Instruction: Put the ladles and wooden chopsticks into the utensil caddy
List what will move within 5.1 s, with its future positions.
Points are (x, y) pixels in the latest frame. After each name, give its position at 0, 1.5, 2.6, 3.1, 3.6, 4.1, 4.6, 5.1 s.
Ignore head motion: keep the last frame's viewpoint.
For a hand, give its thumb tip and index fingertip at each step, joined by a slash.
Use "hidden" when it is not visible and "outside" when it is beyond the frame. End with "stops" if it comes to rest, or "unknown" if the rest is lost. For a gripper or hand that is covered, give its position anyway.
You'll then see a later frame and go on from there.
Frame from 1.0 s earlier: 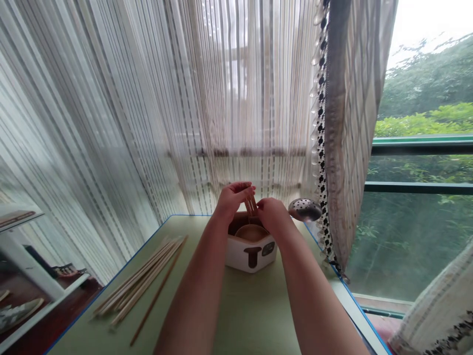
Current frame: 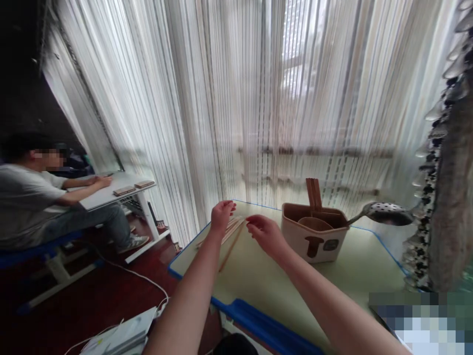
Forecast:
brown wooden chopstick: (232, 247) (253, 227) (270, 216) (320, 190) (361, 172) (319, 158) (311, 160) (311, 171)
left hand: (233, 203)/(233, 204) (250, 234)/(251, 229) (270, 238)/(269, 230) (313, 216)/(312, 211) (354, 196)/(348, 194) (330, 178)/(324, 176) (319, 170)/(314, 169) (320, 173)/(315, 171)
right hand: (251, 225)/(246, 222) (260, 223)/(260, 224) (272, 201)/(269, 198) (334, 178)/(330, 173) (371, 169)/(366, 162) (348, 190)/(341, 187) (324, 200)/(318, 200) (321, 197)/(318, 200)

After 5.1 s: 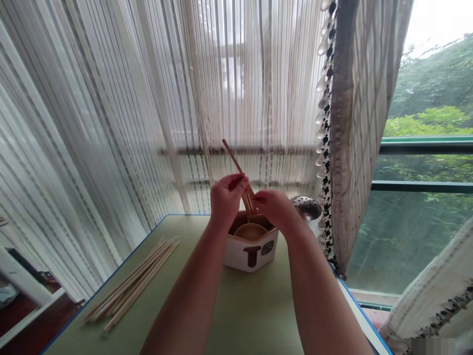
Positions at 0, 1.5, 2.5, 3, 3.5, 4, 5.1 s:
brown wooden chopstick: (240, 175) (253, 177) (249, 185) (251, 191) stops
left hand: (248, 177)/(245, 175) (256, 181)/(256, 176) (250, 179)/(249, 175) (245, 179)/(247, 169) (246, 185)/(251, 176) (247, 185)/(248, 178) (251, 185)/(248, 186)
right hand: (255, 201)/(252, 204) (255, 200)/(255, 200) (256, 194)/(251, 194) (257, 199)/(253, 199) (260, 204)/(256, 203) stops

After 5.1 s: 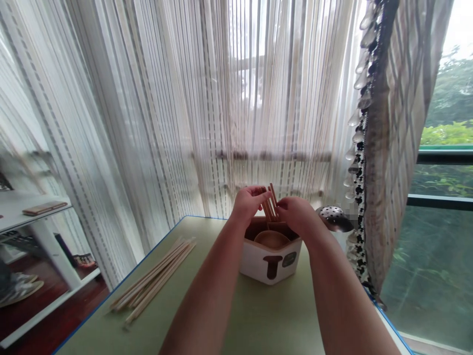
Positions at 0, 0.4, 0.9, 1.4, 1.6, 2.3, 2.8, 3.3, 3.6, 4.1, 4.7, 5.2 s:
pale wooden chopstick: hidden hidden hidden hidden hidden hidden (174, 267) (198, 261) (200, 252) (200, 254) (214, 236) (260, 209)
left hand: (274, 190)/(269, 192) (251, 185)/(242, 189) (178, 238)/(177, 234) (183, 255)/(184, 249) (179, 261)/(183, 256) (182, 263)/(185, 260) (186, 261)/(188, 259) (204, 256)/(207, 249) (203, 252)/(205, 247) (208, 255)/(212, 254) (216, 259)/(218, 255) (249, 240)/(250, 224)
right hand: (278, 207)/(276, 210) (268, 201)/(270, 202) (196, 248)/(198, 242) (199, 267)/(199, 261) (198, 269)/(199, 263) (200, 267)/(200, 261) (201, 268)/(200, 261) (212, 246)/(211, 247) (205, 248)/(206, 244) (199, 251)/(201, 246) (216, 225)/(216, 223) (269, 193)/(265, 191)

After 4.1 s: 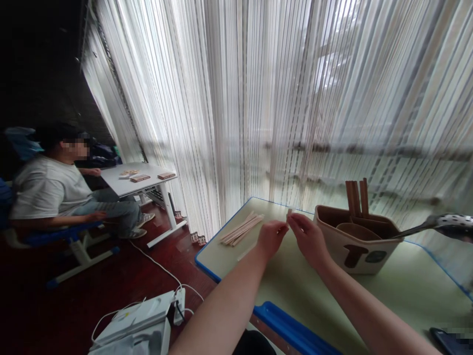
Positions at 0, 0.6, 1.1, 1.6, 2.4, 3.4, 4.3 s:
pale wooden chopstick: (285, 225) (310, 211) (358, 197) (367, 203) (362, 205) (359, 206) (347, 215)
left hand: (289, 228)/(291, 228) (295, 233)/(295, 231) (345, 222)/(341, 210) (346, 224)/(346, 218) (348, 227)/(348, 223) (354, 226)/(355, 223) (349, 227)/(348, 226)
right hand: (290, 221)/(288, 218) (315, 202)/(311, 202) (388, 182)/(378, 181) (410, 181)/(403, 178) (403, 184)/(395, 179) (380, 189)/(373, 180) (356, 203)/(350, 190)

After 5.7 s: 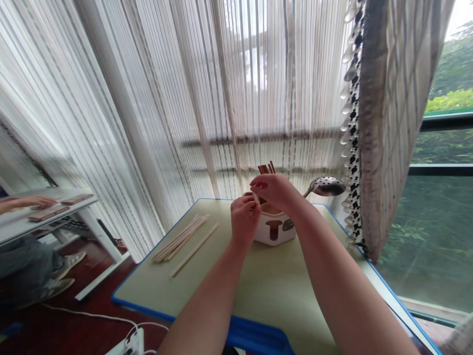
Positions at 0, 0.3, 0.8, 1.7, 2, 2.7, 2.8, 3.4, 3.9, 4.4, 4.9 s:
pale wooden chopstick: (196, 250) (196, 250) (196, 250) (202, 246) (204, 233) (210, 223) (214, 220) (213, 223) (254, 188) (275, 174) (268, 191)
left hand: (258, 205)/(260, 204) (257, 205)/(259, 205) (258, 205)/(259, 204) (209, 244)/(210, 239) (207, 233)/(210, 225) (211, 229)/(215, 230) (214, 231)/(218, 229) (223, 237)/(223, 234) (257, 204)/(258, 199) (272, 197)/(273, 194) (259, 204)/(258, 192)
right hand: (254, 188)/(250, 187) (253, 189)/(250, 188) (257, 179)/(252, 179) (218, 238)/(217, 229) (219, 233)/(221, 224) (215, 214)/(215, 213) (218, 210)/(218, 209) (203, 215)/(203, 212) (254, 169)/(252, 162) (279, 157)/(275, 150) (267, 171)/(263, 170)

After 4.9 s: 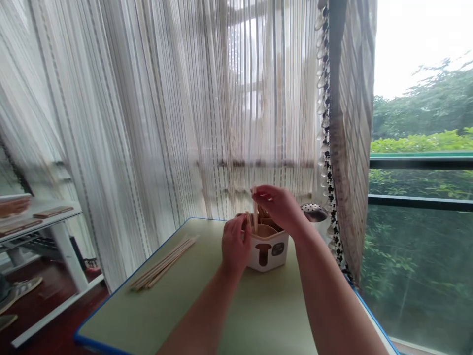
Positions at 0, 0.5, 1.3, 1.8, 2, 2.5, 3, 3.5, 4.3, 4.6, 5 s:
pale wooden chopstick: (256, 213) (258, 218) (254, 219) (250, 222) (249, 221) (247, 221) (250, 220) stops
pale wooden chopstick: hidden hidden hidden hidden hidden hidden hidden hidden (173, 264) (179, 264) (189, 264)
left hand: (248, 225)/(248, 213) (257, 235)/(257, 219) (252, 230)/(256, 224) (248, 229)/(251, 224) (248, 230)/(250, 227) (245, 228)/(248, 227) (191, 235)/(195, 226) (190, 252)/(194, 240) (183, 256)/(186, 256) (187, 256)/(188, 253) (199, 259)/(198, 260)
right hand: (255, 195)/(252, 194) (258, 208)/(254, 205) (255, 215)/(251, 210) (252, 215)/(251, 214) (249, 216)/(248, 216) (249, 215)/(249, 214) (212, 215)/(213, 215) (207, 250)/(212, 249) (207, 251)/(211, 246) stops

